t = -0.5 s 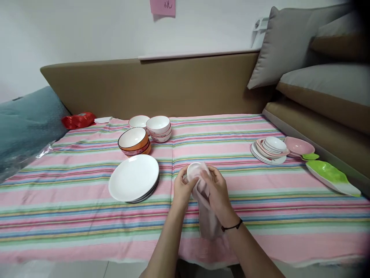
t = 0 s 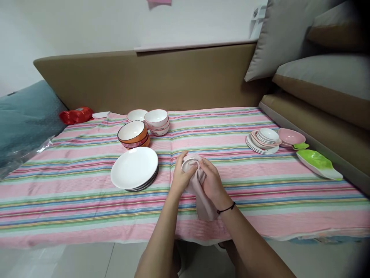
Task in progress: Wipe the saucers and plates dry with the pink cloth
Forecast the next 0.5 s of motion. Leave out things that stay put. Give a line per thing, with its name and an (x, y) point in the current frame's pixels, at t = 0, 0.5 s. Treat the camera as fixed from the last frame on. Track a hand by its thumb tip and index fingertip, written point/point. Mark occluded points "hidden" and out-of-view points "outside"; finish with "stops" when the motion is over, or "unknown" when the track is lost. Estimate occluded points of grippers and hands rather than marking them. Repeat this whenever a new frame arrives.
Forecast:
left hand: (196, 165)/(191, 155) (193, 170)/(194, 170)

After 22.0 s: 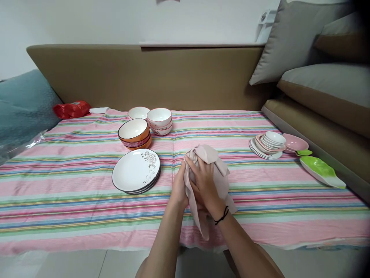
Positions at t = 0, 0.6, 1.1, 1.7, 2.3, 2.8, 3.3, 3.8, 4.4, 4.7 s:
pink cloth: (213, 179) (216, 182) (204, 192) (210, 178) (214, 182) (218, 180) stops
plain white plate: (200, 176) (194, 172) (201, 181) (201, 179) (204, 180) (201, 179) stops
left hand: (185, 160)/(195, 157) (175, 161)/(189, 158) (187, 166)/(197, 168) (184, 161)/(196, 159) (179, 163)/(201, 162) (180, 165)/(199, 161) (183, 169)/(196, 165) (184, 168)/(196, 163) (191, 170)/(198, 164) (191, 168)/(198, 162)
right hand: (187, 174)/(186, 156) (186, 173)/(189, 164) (187, 172)/(195, 159) (186, 174)/(188, 160) (199, 169)/(203, 159) (197, 174)/(199, 165) (195, 179)/(196, 169) (197, 179)/(198, 170) (193, 177)/(197, 168) (195, 173)/(198, 165)

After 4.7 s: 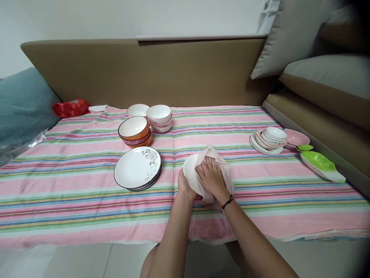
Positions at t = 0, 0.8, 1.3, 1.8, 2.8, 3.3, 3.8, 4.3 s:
pink cloth: (217, 175) (214, 173) (214, 184) (215, 186) (219, 189) (219, 192) (210, 179) (220, 175)
plain white plate: (200, 175) (205, 176) (210, 186) (195, 168) (196, 169) (202, 191) (204, 186) (203, 182)
left hand: (191, 165)/(199, 159) (187, 159)/(202, 156) (204, 166)/(209, 172) (174, 158)/(185, 153) (176, 156)/(186, 153) (194, 164)/(201, 169) (192, 162)/(197, 166) (186, 162)/(190, 166)
right hand: (196, 169)/(198, 162) (193, 174)/(188, 163) (216, 158)/(218, 167) (219, 157)/(223, 167) (218, 157)/(219, 164) (207, 167)/(209, 167) (198, 170)/(197, 156) (189, 180)/(182, 173)

